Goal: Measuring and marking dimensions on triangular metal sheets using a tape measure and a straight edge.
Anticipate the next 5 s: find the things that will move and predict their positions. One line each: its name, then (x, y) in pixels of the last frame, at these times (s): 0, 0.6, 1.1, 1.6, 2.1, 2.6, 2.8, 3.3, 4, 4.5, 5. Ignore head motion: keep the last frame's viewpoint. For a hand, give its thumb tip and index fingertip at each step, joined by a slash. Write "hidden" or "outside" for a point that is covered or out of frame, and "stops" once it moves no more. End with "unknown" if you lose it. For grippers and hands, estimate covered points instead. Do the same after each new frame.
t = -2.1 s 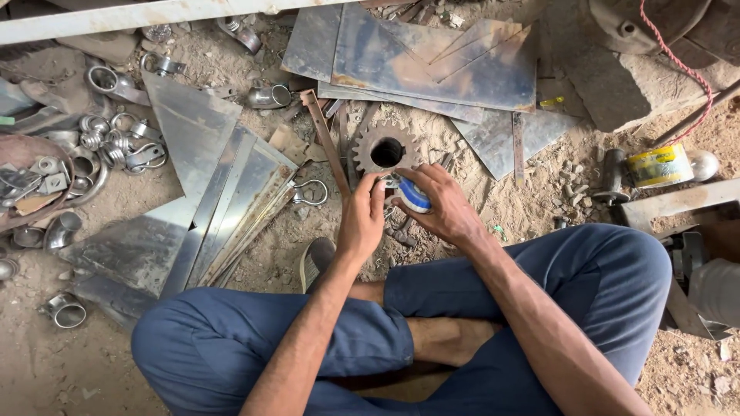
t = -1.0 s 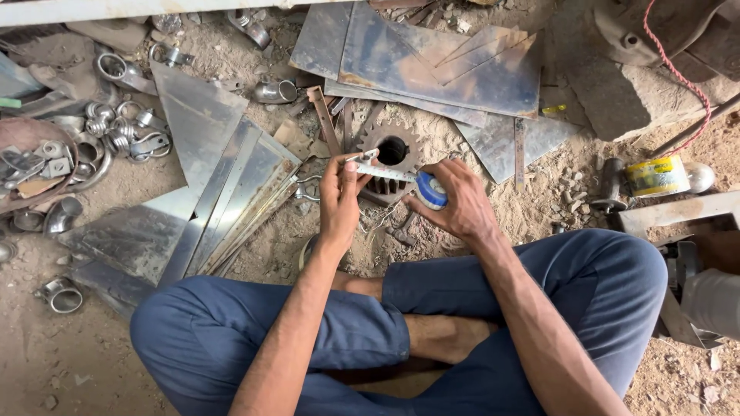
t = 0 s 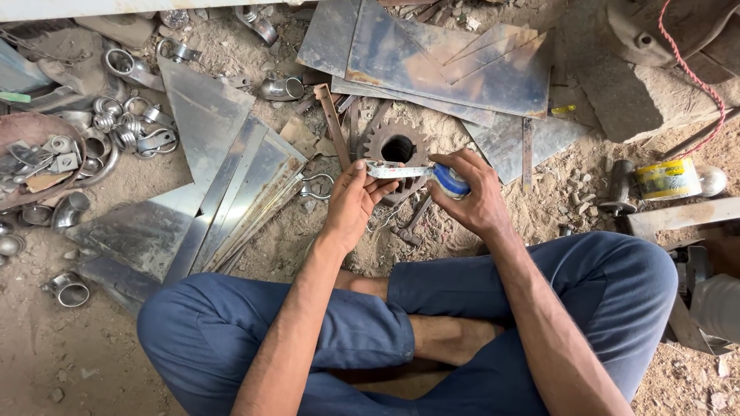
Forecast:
blue tape measure: (450, 180) (452, 178) (432, 190) (440, 184) (433, 186) (433, 185) (433, 186) (433, 188) (425, 188) (417, 193) (414, 196)
small steel ring clamp: (375, 165) (386, 173) (397, 190) (403, 182) (398, 178) (396, 176) (399, 177) (403, 177) (384, 167) (365, 160) (364, 160)
left hand: (360, 161)/(381, 167) (370, 167)/(395, 169) (387, 179)/(407, 180) (379, 166)/(398, 174) (408, 190)/(403, 160) (402, 186)/(401, 165) (403, 186)/(401, 166) (402, 189)/(396, 159) (385, 175)/(384, 161) (369, 170)/(368, 159) (363, 169)/(364, 160)
right hand: (429, 186)/(434, 163) (427, 180)/(432, 165) (410, 202)/(406, 172) (410, 192)/(421, 172) (412, 185)/(422, 166) (411, 188)/(418, 167) (416, 184)/(420, 169) (415, 186)/(420, 170) (410, 187)/(414, 172) (399, 203)/(407, 158) (396, 205)/(405, 153)

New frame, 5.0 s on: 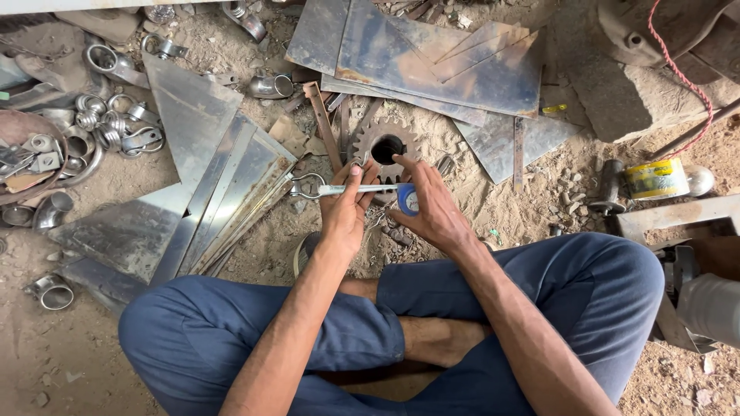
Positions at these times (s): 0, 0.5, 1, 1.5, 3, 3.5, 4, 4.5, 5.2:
blue tape measure: (408, 199) (414, 198) (424, 189) (428, 187) (431, 184) stops
small steel ring clamp: (358, 162) (346, 157) (345, 173) (351, 173) (347, 167) (346, 162) (364, 186) (367, 183) (370, 183)
left hand: (357, 171)/(358, 161) (345, 164)/(346, 155) (349, 174)/(344, 168) (356, 182)/(348, 171) (350, 176)/(337, 154) (352, 176)/(344, 161) (371, 193)/(352, 177) (375, 191)/(357, 176) (376, 190)/(362, 180)
right hand: (390, 208)/(400, 155) (396, 210)/(406, 155) (402, 199)/(415, 153) (404, 196)/(419, 151) (406, 190)/(426, 148) stops

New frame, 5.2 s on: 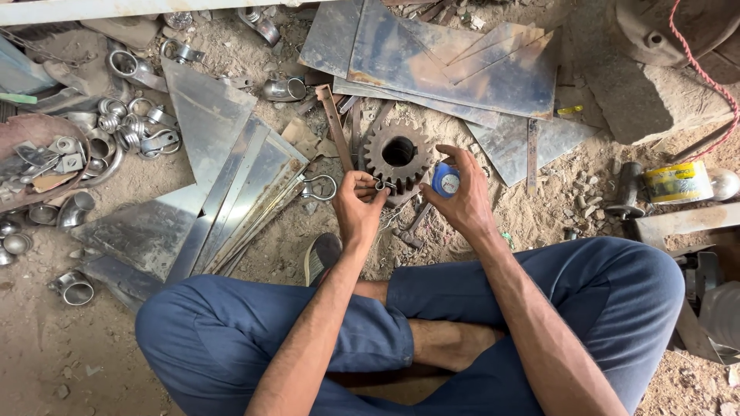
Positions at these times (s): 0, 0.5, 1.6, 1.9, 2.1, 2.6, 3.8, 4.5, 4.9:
blue tape measure: (446, 180) (448, 179) (458, 181) (460, 181) (457, 184) (467, 184) (486, 175) (484, 180) (490, 179)
small steel ring clamp: (380, 184) (377, 179) (345, 188) (354, 190) stops
V-notched double-triangle metal sheet: (205, 192) (205, 192) (205, 192) (205, 192) (205, 192) (205, 192) (205, 208) (207, 204) (212, 160)
left hand: (387, 191)/(373, 181) (378, 188)/(370, 176) (342, 194)/(345, 173) (359, 197)/(343, 165) (365, 192)/(348, 167) (324, 188)/(324, 166) (144, 268)/(133, 287) (151, 263)/(159, 278) (137, 232)/(153, 238)
right hand: (421, 188)/(439, 149) (423, 188)/(442, 149) (435, 182)/(459, 152) (435, 183)/(457, 153) (433, 186)/(454, 158) (442, 184)/(462, 159) (463, 179)/(486, 157) (460, 178)/(484, 157) (466, 178)/(490, 157)

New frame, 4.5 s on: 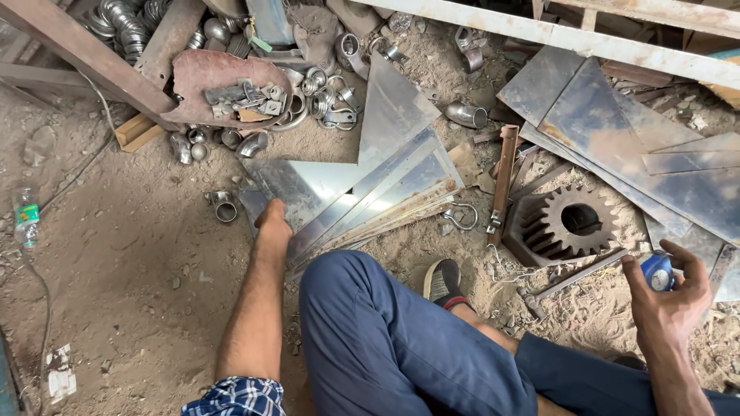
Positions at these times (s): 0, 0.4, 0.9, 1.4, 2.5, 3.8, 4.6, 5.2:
blue tape measure: (657, 274) (668, 276) (665, 275) (709, 279) outside (636, 284) (628, 279) (625, 280)
V-notched double-triangle metal sheet: (364, 173) (385, 139) (412, 119) (494, 152) (589, 232) (590, 230) (603, 232) (603, 234)
left hand: (292, 199)/(287, 215) (292, 170)/(296, 179) (324, 146)/(327, 140) (331, 175)/(333, 163) (438, 188)/(437, 186) (555, 217)/(560, 209) (543, 206)/(546, 205) (537, 205)/(550, 197)
right hand: (628, 259)/(667, 251) (638, 262)/(676, 254) (637, 258)/(677, 250) (686, 256)/(726, 252) (721, 281)/outside (617, 284)/(632, 239) (616, 280)/(625, 239) (616, 282)/(623, 240)

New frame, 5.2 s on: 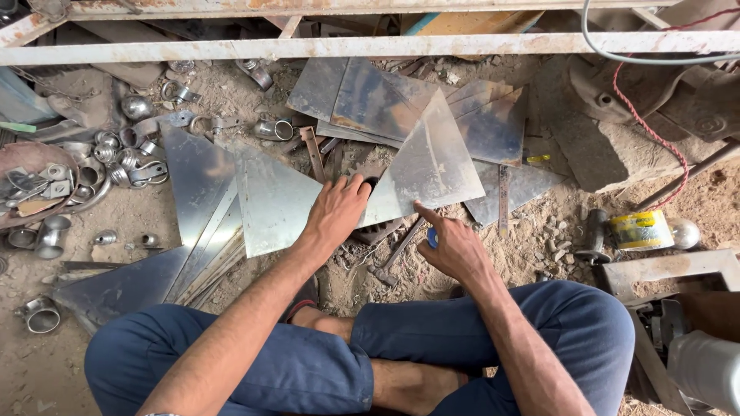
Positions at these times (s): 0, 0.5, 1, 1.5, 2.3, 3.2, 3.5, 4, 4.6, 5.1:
blue tape measure: (434, 237) (434, 236) (435, 233) (418, 231) (425, 234) (444, 242) (446, 242) (441, 236) (424, 239) (428, 241)
V-notched double-triangle metal sheet: (365, 216) (365, 216) (368, 213) (344, 216) (357, 216) (382, 213) (390, 212) (398, 208) (371, 214) (384, 216)
left hand: (352, 199)/(359, 188) (347, 188)/(349, 186) (363, 205)/(363, 198) (353, 204)/(352, 199) (356, 203)/(357, 199) (282, 227)/(267, 203) (283, 225)/(269, 199) (287, 223)/(273, 198) (267, 201)/(265, 181) (278, 226)/(270, 208)
right hand: (427, 242)/(421, 204) (428, 242)/(422, 203) (430, 238)/(423, 201) (421, 241)/(407, 198) (428, 243)/(415, 201) (435, 248)/(429, 206) (434, 248)/(436, 207) (431, 243)/(428, 206) (422, 247)/(410, 208) (418, 250)/(405, 214)

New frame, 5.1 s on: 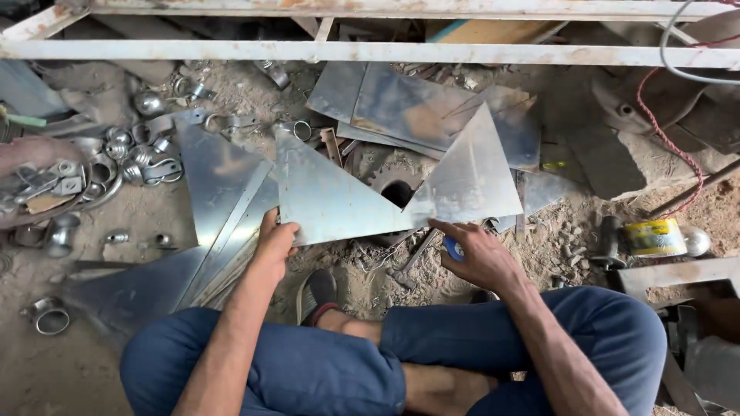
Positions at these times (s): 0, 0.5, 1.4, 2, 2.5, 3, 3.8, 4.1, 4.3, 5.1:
blue tape measure: (454, 247) (450, 250) (431, 280) (465, 242) (567, 197) (554, 197) (540, 194) (544, 199) (549, 198) (542, 200)
left hand: (297, 227)/(287, 208) (301, 218)/(266, 195) (402, 277)/(404, 268) (340, 234)/(343, 234) (244, 224)/(243, 232) (272, 238)/(269, 245) (278, 236)/(281, 238) stops
right hand: (444, 256)/(432, 219) (439, 255)/(429, 227) (439, 248)/(428, 243) (451, 253)/(452, 236) (556, 197)/(558, 193) (541, 199)/(545, 188) (529, 202)/(529, 189) (529, 205)/(529, 194) (538, 203)/(539, 197) (529, 206)/(531, 198)

